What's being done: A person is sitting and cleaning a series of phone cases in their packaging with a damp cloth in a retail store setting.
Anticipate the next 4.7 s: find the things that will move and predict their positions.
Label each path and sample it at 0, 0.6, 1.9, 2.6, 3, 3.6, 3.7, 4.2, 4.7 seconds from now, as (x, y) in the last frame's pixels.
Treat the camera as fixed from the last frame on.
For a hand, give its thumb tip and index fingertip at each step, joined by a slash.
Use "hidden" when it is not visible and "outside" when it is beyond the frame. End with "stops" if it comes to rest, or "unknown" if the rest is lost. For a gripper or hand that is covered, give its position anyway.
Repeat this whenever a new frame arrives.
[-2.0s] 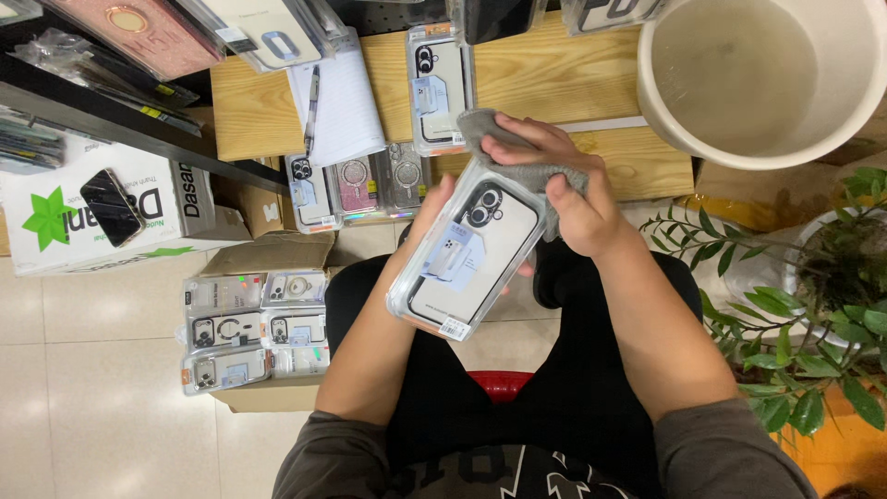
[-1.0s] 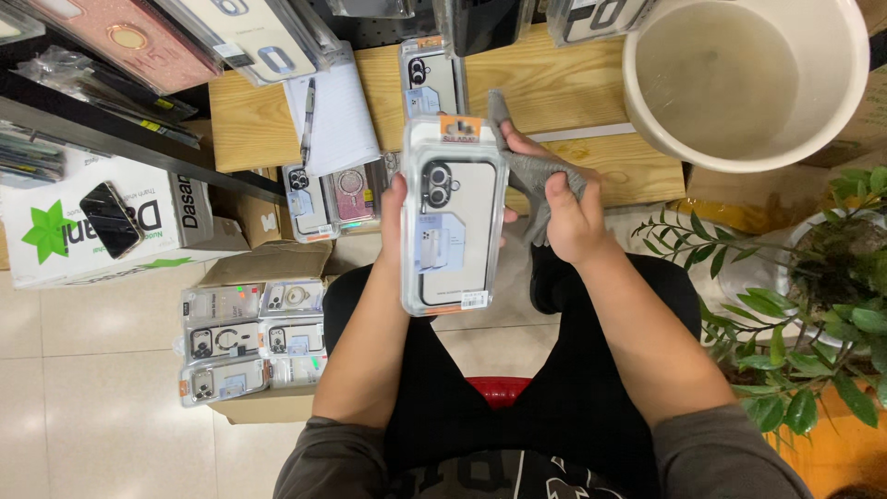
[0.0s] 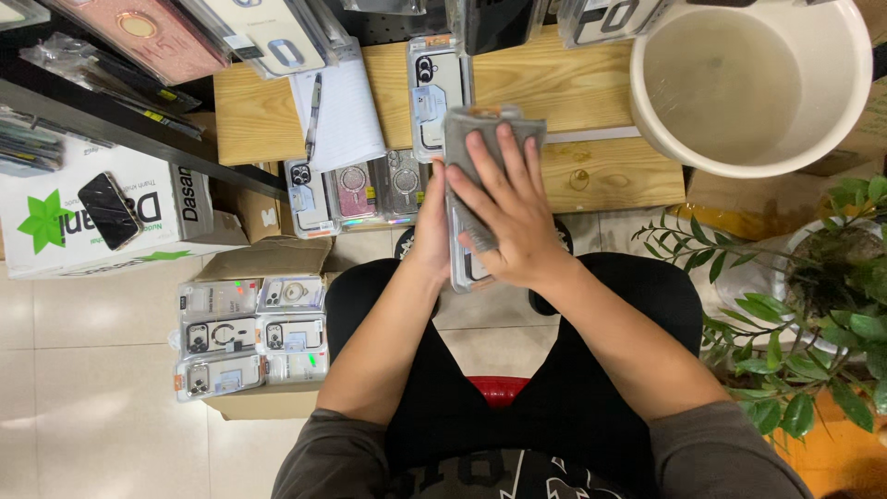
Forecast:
clear phone case in Sulada packaging: (478, 201) (414, 173) (434, 178) (404, 162) (486, 201) (442, 179) (424, 177) (366, 162) (383, 170)
grey cleaning cloth: (491, 169) (442, 241) (458, 220) (495, 209) (501, 167) (450, 215) (443, 226) (492, 211) (465, 194)
left hand: (439, 159)/(493, 154) (350, 149)/(424, 123) (383, 154)/(449, 135) (378, 139)/(377, 109) (474, 186)/(486, 147) (419, 162)/(440, 136) (387, 156)/(427, 135) (296, 147)/(346, 125) (324, 156)/(376, 129)
right hand: (456, 245)/(446, 174) (424, 304)/(401, 255) (430, 279)/(412, 224) (518, 177)/(496, 174) (505, 230)/(488, 150) (443, 272)/(424, 214) (435, 283)/(413, 229) (529, 218)/(509, 213) (478, 227)/(455, 197)

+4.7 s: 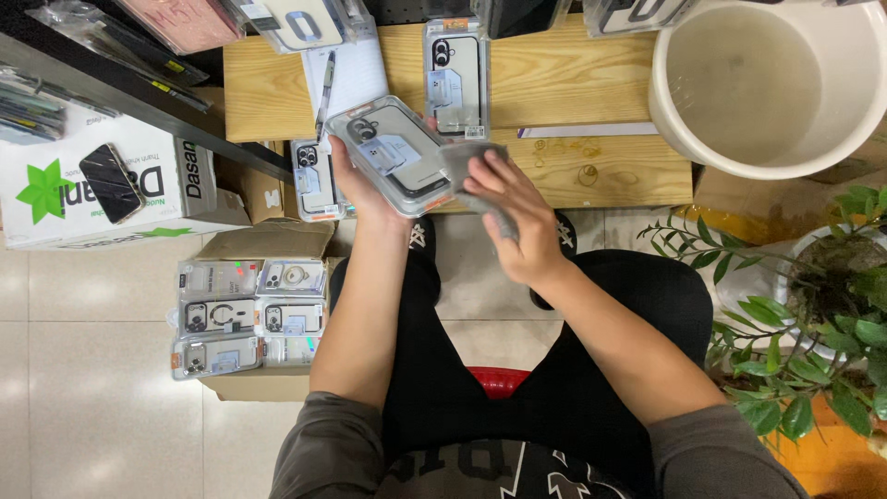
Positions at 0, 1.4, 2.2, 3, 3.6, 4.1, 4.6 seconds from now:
clear phone case in Sulada packaging: (394, 155) (495, 188) (504, 191) (511, 206) (508, 199) (467, 174) (437, 149)
grey cleaning cloth: (478, 183) (507, 189) (580, 124) (529, 139) (539, 140) (473, 203) (468, 255)
left hand: (334, 138)/(387, 113) (450, 161)/(490, 142) (470, 149)/(480, 121) (474, 176)/(487, 121) (479, 166)/(485, 122) (425, 129)/(471, 127) (392, 118)/(424, 96)
right hand: (491, 218)/(467, 186) (473, 251)/(461, 187) (580, 153)/(555, 151) (526, 177)/(539, 110) (509, 211)/(508, 129) (438, 266)/(428, 205) (471, 310)/(438, 269)

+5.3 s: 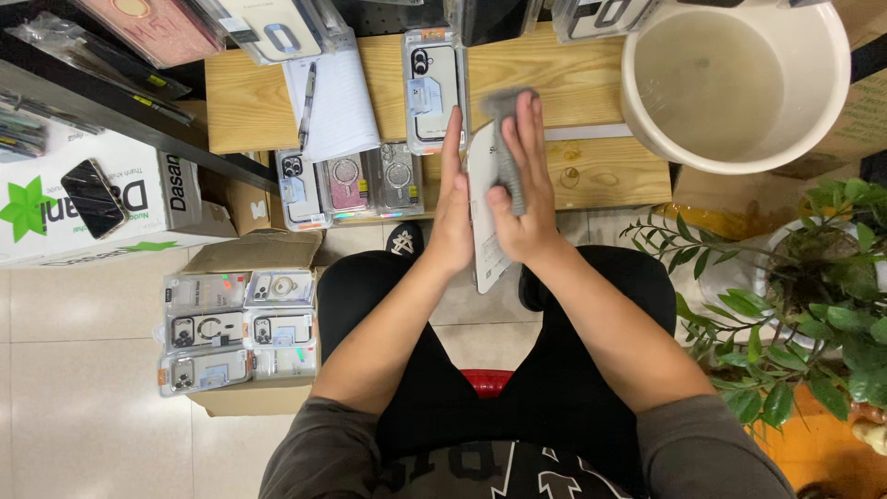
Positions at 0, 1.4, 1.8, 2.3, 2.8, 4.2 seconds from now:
clear phone case in Sulada packaging: (488, 202) (492, 203) (493, 207) (463, 185) (410, 158) (387, 150)
grey cleaning cloth: (507, 144) (525, 136) (502, 165) (467, 199) (444, 237) (469, 210)
left hand: (454, 182)/(450, 121) (461, 175)/(466, 118) (461, 165)/(472, 132) (414, 143)/(460, 140) (361, 121)/(386, 103) (326, 178)/(340, 133)
right hand: (497, 196)/(507, 128) (519, 204)/(521, 124) (473, 238)/(464, 170) (442, 272)/(421, 215) (438, 311)/(408, 268) (473, 236)/(459, 198)

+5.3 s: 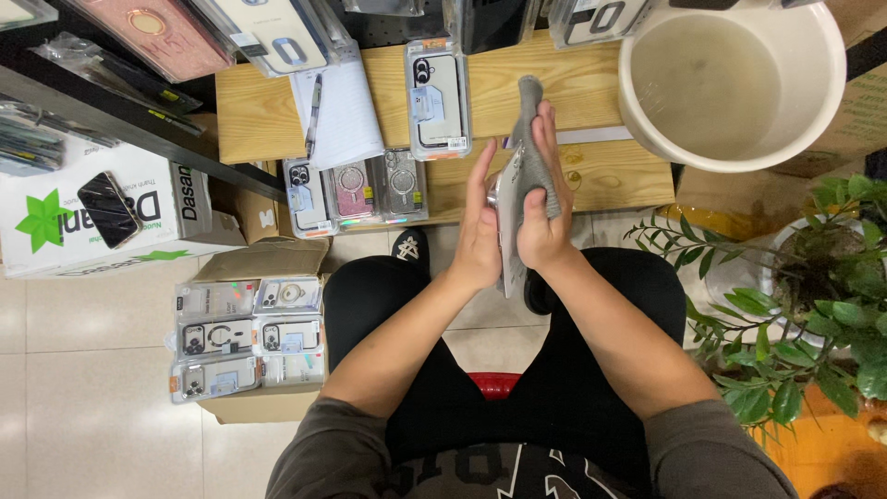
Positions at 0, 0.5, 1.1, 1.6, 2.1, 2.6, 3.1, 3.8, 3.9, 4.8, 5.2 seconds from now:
clear phone case in Sulada packaging: (509, 215) (506, 208) (495, 212) (463, 190) (417, 169) (398, 162) (388, 151) (378, 154) (389, 149) (441, 178) (432, 173)
grey cleaning cloth: (532, 146) (496, 191) (498, 165) (469, 210) (448, 247) (475, 240) (517, 207) (480, 249) (488, 243) (498, 244) (451, 239)
left hand: (480, 218)/(489, 148) (465, 176)/(469, 134) (470, 161)/(503, 167) (423, 142)/(465, 153) (367, 132)/(396, 113) (345, 137)/(395, 118) (321, 157)/(358, 118) (365, 218)/(314, 148) (384, 195)/(326, 137) (421, 137)/(388, 128) (421, 132)/(389, 122)
right hand: (541, 201)/(537, 128) (524, 254)/(486, 183) (470, 229)/(460, 159) (441, 273)/(424, 219) (446, 311)/(413, 277) (489, 277)/(454, 256) (543, 182)/(530, 172) (512, 214)/(495, 204) (533, 211)/(519, 201) (528, 220)/(513, 225) (457, 285)/(443, 254)

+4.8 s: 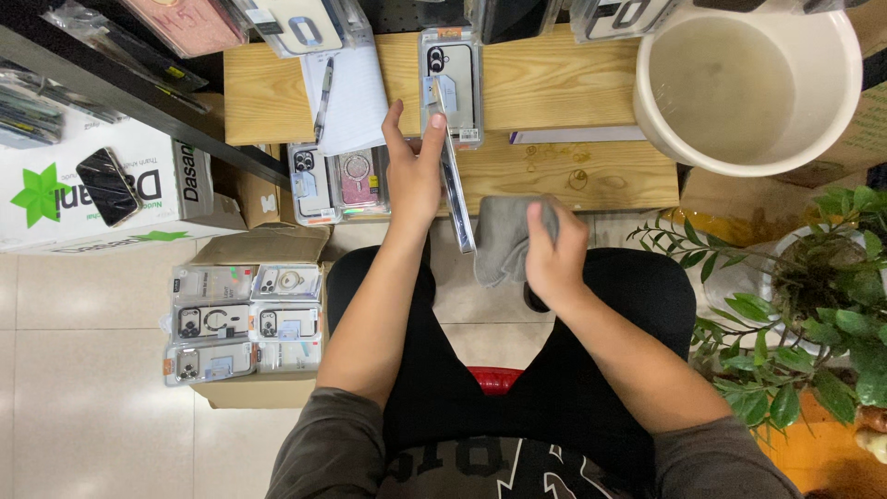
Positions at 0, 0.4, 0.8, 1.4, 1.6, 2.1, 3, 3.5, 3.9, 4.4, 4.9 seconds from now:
clear phone case in Sulada packaging: (452, 169) (444, 163) (494, 206) (529, 217) (545, 210) (487, 168) (545, 176) (504, 193) (508, 194) (495, 173) (501, 176)
grey cleaning cloth: (507, 238) (463, 230) (512, 181) (572, 168) (578, 157) (532, 203) (593, 175) (562, 169) (528, 147) (528, 201) (527, 148)
left hand: (435, 126)/(400, 116) (436, 120)/(402, 110) (498, 160)/(462, 117) (555, 233)/(509, 131) (562, 256)/(521, 139) (522, 183)/(447, 107) (535, 179)/(531, 164) (508, 172)/(504, 156) (525, 186)/(510, 139) (512, 171)/(490, 125) (522, 176)/(489, 130)
right hand: (540, 215)/(523, 220) (467, 277)/(454, 245) (526, 221)/(504, 184) (596, 163)/(552, 153) (589, 145)/(559, 155) (529, 167)/(526, 177) (595, 133)/(581, 142) (594, 136)/(580, 138) (518, 190)/(514, 152) (532, 178)/(515, 160) (516, 183)/(513, 148)

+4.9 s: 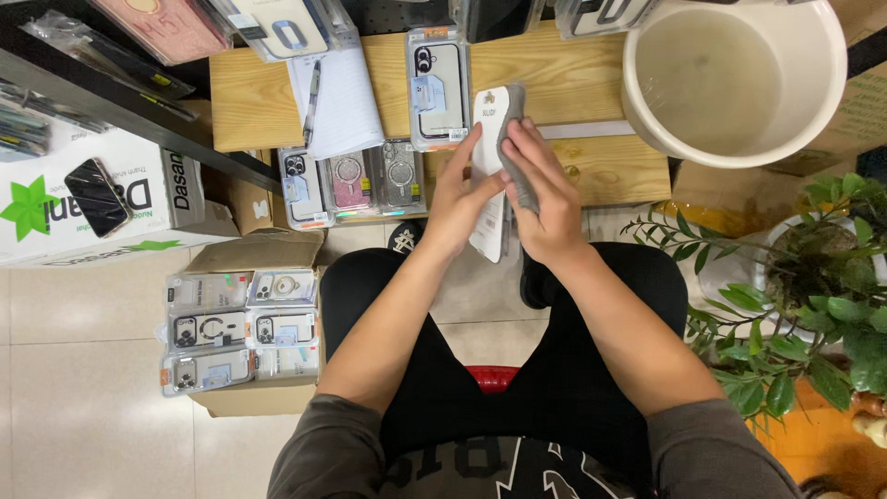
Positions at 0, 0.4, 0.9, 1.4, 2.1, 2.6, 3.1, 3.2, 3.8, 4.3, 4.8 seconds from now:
clear phone case in Sulada packaging: (492, 175) (458, 156) (384, 143) (482, 164) (448, 161) (402, 150) (488, 198) (488, 197) (432, 166) (390, 137) (461, 125)
grey cleaning cloth: (517, 146) (489, 179) (470, 248) (536, 158) (475, 203) (498, 224) (505, 154) (504, 157) (455, 229) (501, 213) (493, 202)
left hand: (513, 174)/(480, 129) (449, 143)/(434, 121) (354, 113)/(364, 117) (500, 172)/(453, 107) (439, 138)/(416, 110) (374, 112)/(411, 112) (475, 147)/(507, 161) (472, 147)/(514, 153) (370, 129)/(444, 113) (329, 101)/(400, 87) (449, 133)/(443, 135)
right hand: (507, 181)/(503, 146) (471, 225)/(465, 195) (472, 257)/(462, 242) (564, 173)/(541, 126) (488, 231)/(468, 190) (531, 195)/(524, 197) (477, 201)/(502, 126) (472, 213)/(486, 136) (431, 294)/(411, 245) (510, 179)/(523, 198) (501, 167)/(502, 173)

